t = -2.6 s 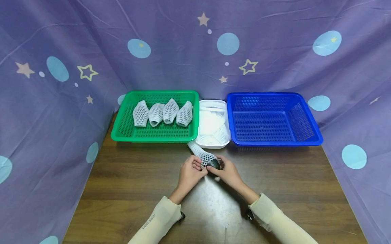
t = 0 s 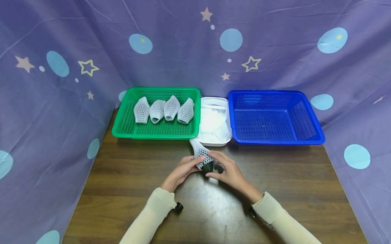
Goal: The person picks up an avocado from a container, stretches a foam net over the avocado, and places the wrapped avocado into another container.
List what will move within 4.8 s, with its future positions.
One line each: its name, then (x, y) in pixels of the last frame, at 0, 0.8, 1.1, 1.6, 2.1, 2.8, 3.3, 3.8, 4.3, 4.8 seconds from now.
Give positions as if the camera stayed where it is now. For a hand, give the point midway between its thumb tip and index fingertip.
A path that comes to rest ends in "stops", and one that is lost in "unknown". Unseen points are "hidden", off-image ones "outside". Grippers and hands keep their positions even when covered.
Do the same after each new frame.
dark green avocado: (206, 163) (205, 156) (206, 155) (207, 154) (207, 152) (207, 149) (205, 145) (205, 139) (204, 135) (192, 123)
white foam net sleeve: (201, 153) (204, 154) (205, 153) (206, 152) (207, 151) (207, 148) (205, 144) (205, 138) (204, 134) (192, 123)
left hand: (200, 158) (203, 162) (203, 160) (203, 160) (203, 158) (200, 153) (200, 148) (199, 142) (198, 139) (188, 128)
right hand: (203, 164) (208, 166) (209, 165) (210, 165) (210, 164) (209, 163) (207, 160) (207, 154) (206, 152) (201, 142)

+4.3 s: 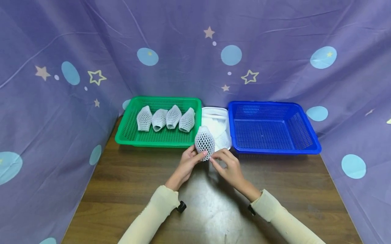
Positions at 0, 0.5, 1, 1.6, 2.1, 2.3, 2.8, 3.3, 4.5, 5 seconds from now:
dark green avocado: (205, 143) (194, 131) (179, 119) (180, 117) (175, 116) (171, 117) (159, 112) (153, 119) (145, 130) (148, 133)
white foam net sleeve: (205, 142) (194, 131) (179, 118) (180, 117) (175, 116) (172, 117) (160, 112) (153, 119) (146, 130) (148, 133)
left hand: (199, 147) (190, 136) (176, 126) (176, 124) (169, 121) (164, 121) (150, 113) (144, 116) (136, 127) (134, 129)
right hand: (207, 159) (202, 150) (195, 133) (192, 135) stops

